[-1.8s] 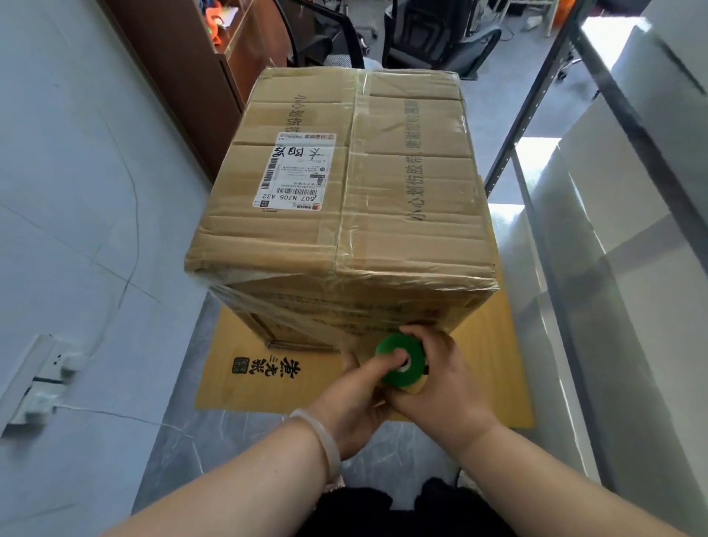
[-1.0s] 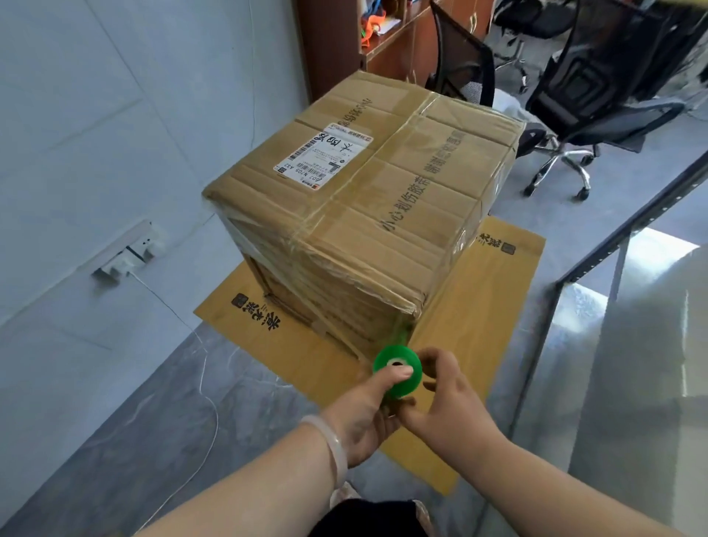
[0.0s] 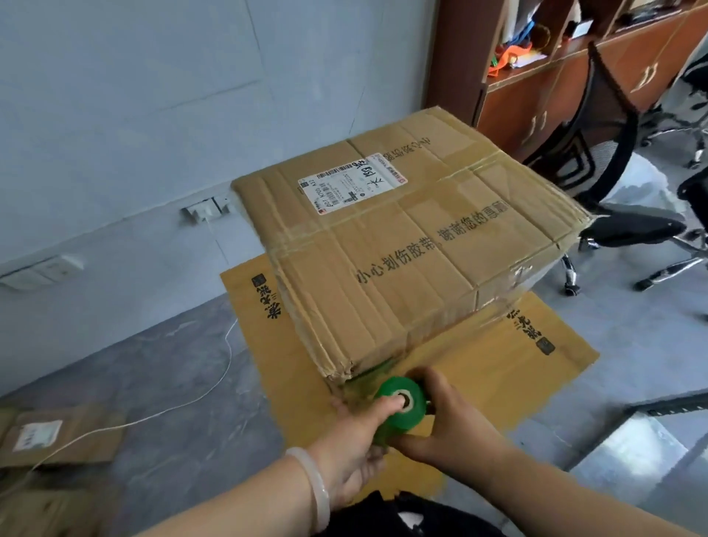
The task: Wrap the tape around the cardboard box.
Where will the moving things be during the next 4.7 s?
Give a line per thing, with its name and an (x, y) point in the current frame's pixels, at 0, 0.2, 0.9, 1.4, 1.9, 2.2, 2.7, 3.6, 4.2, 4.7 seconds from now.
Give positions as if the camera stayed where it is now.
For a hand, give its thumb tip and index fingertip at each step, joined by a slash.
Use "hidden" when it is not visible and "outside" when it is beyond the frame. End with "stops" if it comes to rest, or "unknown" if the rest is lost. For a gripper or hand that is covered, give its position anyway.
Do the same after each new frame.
green roll of clear wrapping tape: (399, 405) (400, 397) (404, 406) (423, 402) (455, 397) (473, 389) (490, 377) (525, 345) (548, 319) (552, 297)
left hand: (407, 417)/(372, 397) (405, 407)/(375, 392) (403, 391)/(361, 385) (414, 380)/(356, 395) (452, 377)/(385, 387) (467, 358)/(386, 391) (489, 351)/(425, 382) (514, 323)/(466, 374) (542, 306)/(494, 359) (544, 289)/(497, 334)
right hand: (385, 435)/(398, 380) (383, 432)/(399, 376) (434, 434)/(407, 379) (463, 397)/(407, 374) (490, 391)/(432, 375) (527, 406)/(446, 373) (527, 385)/(464, 366) (585, 341)/(520, 329) (606, 323)/(535, 301) (590, 304)/(564, 278)

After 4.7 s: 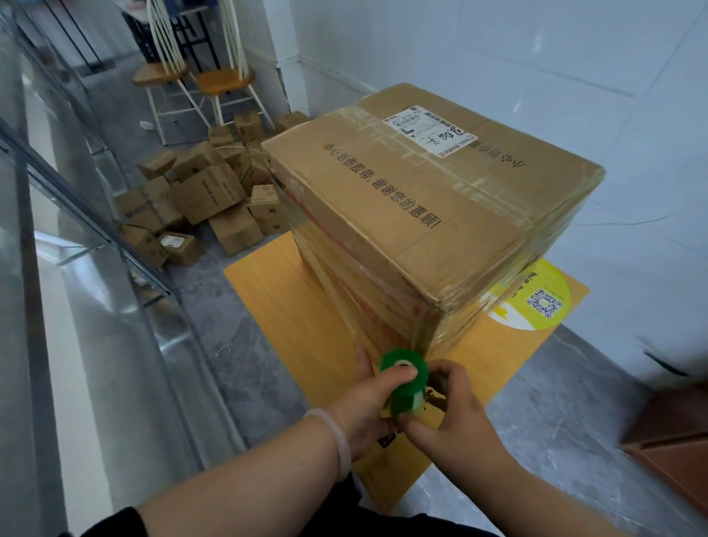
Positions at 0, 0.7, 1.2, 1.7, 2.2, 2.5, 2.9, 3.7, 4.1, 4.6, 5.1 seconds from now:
green roll of clear wrapping tape: (404, 379) (433, 376) (454, 383) (480, 374) (509, 353) (516, 343) (535, 332) (571, 298) (595, 268) (601, 232) (582, 207)
left hand: (413, 370)/(361, 337) (449, 370)/(385, 331) (454, 385)/(406, 371) (497, 361)/(449, 367) (522, 333)/(454, 350) (532, 327)/(453, 344) (520, 324)/(448, 353) (569, 280)/(511, 339) (613, 251)/(521, 319) (611, 211)/(530, 286) (608, 180)/(536, 258)
right hand: (399, 416)/(416, 369) (413, 403)/(444, 362) (426, 403)/(438, 349) (507, 422)/(480, 339) (541, 383)/(499, 325) (538, 370)/(520, 325) (569, 359)/(519, 312) (631, 315)/(550, 278) (644, 293)/(586, 253) (645, 242)/(597, 224) (614, 226)/(580, 203)

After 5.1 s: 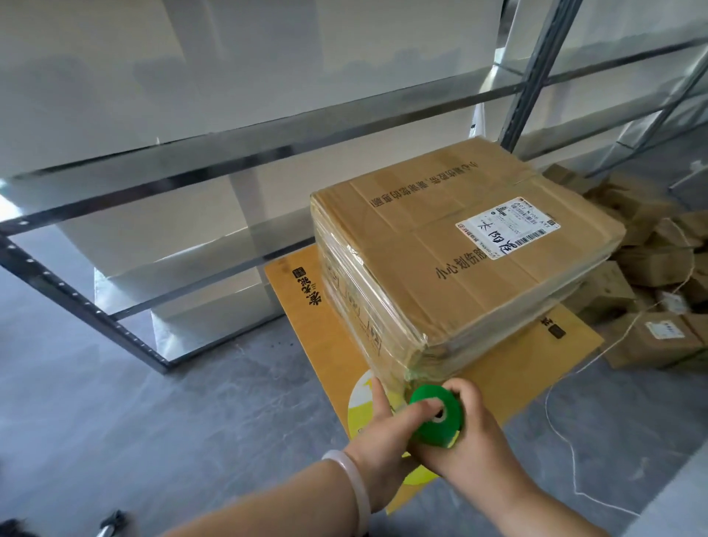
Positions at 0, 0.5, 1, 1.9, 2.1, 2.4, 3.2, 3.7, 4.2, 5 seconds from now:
green roll of clear wrapping tape: (435, 415) (464, 420) (505, 386) (541, 376) (553, 369) (569, 353) (604, 328) (610, 301) (606, 273) (566, 247)
left hand: (450, 420)/(387, 370) (476, 428)/(405, 372) (526, 386)/(423, 368) (555, 365)/(478, 374) (574, 360)/(484, 373) (564, 339)/(494, 362) (594, 323)/(530, 352) (594, 294)/(548, 338) (608, 256)/(551, 314) (570, 231)/(531, 294)
right hand: (405, 450)/(433, 403) (435, 455)/(453, 396) (502, 427)/(492, 368) (559, 408)/(541, 355) (568, 402)/(540, 344) (616, 382)/(563, 339) (669, 358)/(601, 321) (652, 282)/(606, 292) (648, 251)/(600, 264) (599, 247)/(564, 246)

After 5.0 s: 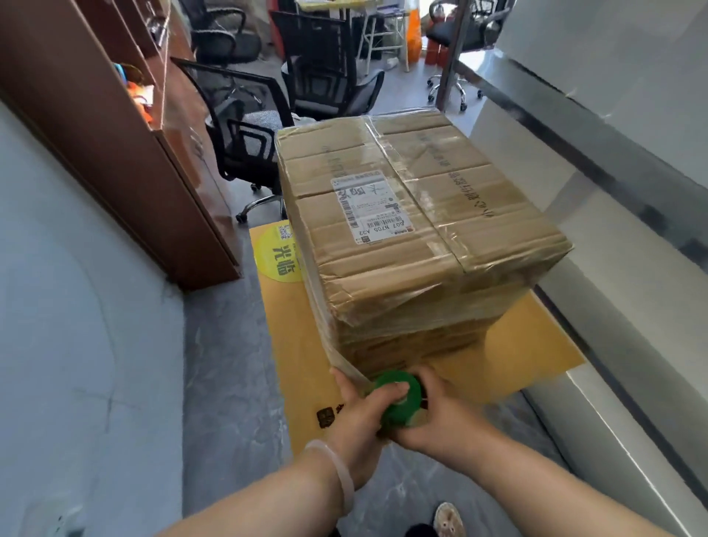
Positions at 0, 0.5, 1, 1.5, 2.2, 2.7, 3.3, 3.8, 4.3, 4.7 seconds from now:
green roll of clear wrapping tape: (397, 399) (437, 374) (457, 356) (502, 344) (514, 343) (538, 331) (573, 312) (572, 286) (549, 262) (513, 247)
left hand: (413, 392)/(354, 355) (455, 372)/(384, 370) (452, 346)/(378, 359) (494, 322)/(411, 348) (536, 331)/(482, 336) (552, 320)/(468, 345) (590, 297)/(497, 339) (580, 275)/(507, 325) (561, 253)/(531, 275) (526, 232)/(498, 266)
right hand: (379, 429)/(393, 383) (430, 413)/(428, 354) (447, 392)/(446, 337) (510, 378)/(501, 327) (570, 357)/(519, 304) (571, 357)/(533, 312) (606, 335)/(580, 293) (591, 310)/(569, 275) (559, 286)/(533, 254) (541, 257)/(495, 246)

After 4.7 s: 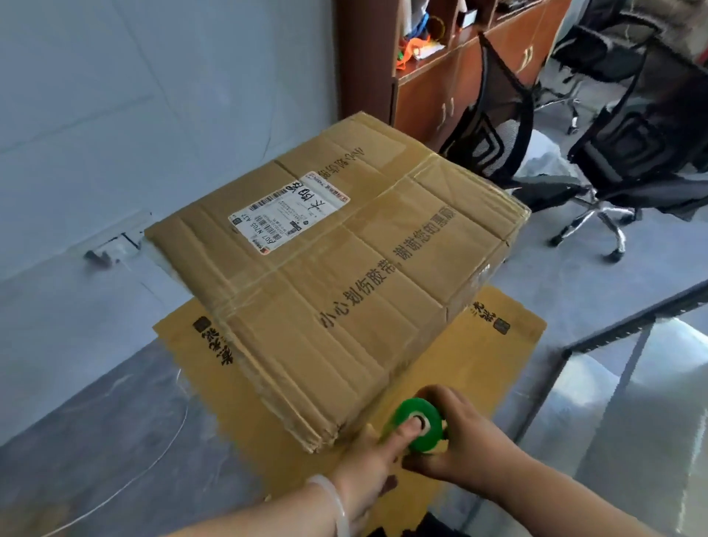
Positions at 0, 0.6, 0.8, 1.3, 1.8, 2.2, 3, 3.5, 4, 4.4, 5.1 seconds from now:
green roll of clear wrapping tape: (417, 425) (397, 426) (398, 420) (428, 425) (438, 419) (455, 386) (487, 349) (502, 318) (504, 316) (507, 310) (531, 273)
left hand: (423, 424)/(410, 427) (398, 422)/(397, 418) (399, 415)/(395, 412) (427, 405)/(371, 420) (439, 402)/(388, 424) (454, 375)/(413, 419) (473, 356)/(448, 380) (488, 344)/(461, 373) (477, 348)/(452, 361) (504, 309)/(482, 361) (543, 252)/(499, 319)
right hand: (400, 464)/(409, 400) (403, 467)/(372, 402) (415, 460)/(369, 400) (473, 422)/(404, 401) (478, 408)/(418, 403) (489, 391)/(435, 389) (531, 351)/(476, 357) (554, 306)/(489, 320) (543, 319)/(499, 320) (551, 314)/(502, 311) (563, 259)/(518, 273)

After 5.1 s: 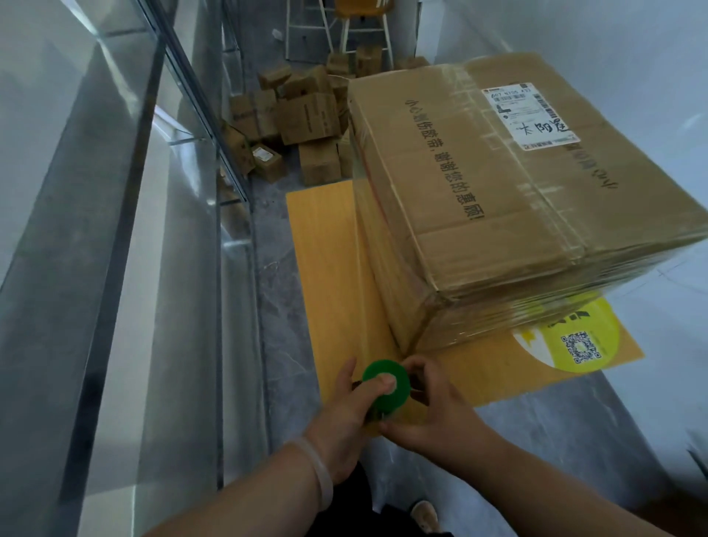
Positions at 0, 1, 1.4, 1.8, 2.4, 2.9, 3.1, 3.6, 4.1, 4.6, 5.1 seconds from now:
green roll of clear wrapping tape: (385, 387) (499, 421) (523, 400) (542, 359) (593, 346) (625, 339) (633, 326) (632, 301) (646, 293) (621, 258) (607, 235)
left hand: (398, 391)/(363, 351) (512, 407)/(474, 381) (551, 387)/(495, 369) (560, 350)/(526, 351) (601, 330)/(506, 362) (644, 322)/(523, 351) (647, 306)/(528, 348) (670, 282)/(568, 324) (682, 281)/(570, 319) (649, 242)/(558, 284) (619, 218)/(555, 278)
right hand: (378, 427)/(392, 366) (555, 406)/(502, 402) (570, 370)/(529, 376) (556, 393)/(532, 338) (623, 378)/(583, 324) (650, 372)/(613, 322) (655, 358)/(609, 320) (669, 327)/(628, 287) (691, 312)/(630, 283) (656, 276)/(612, 258) (635, 226)/(599, 238)

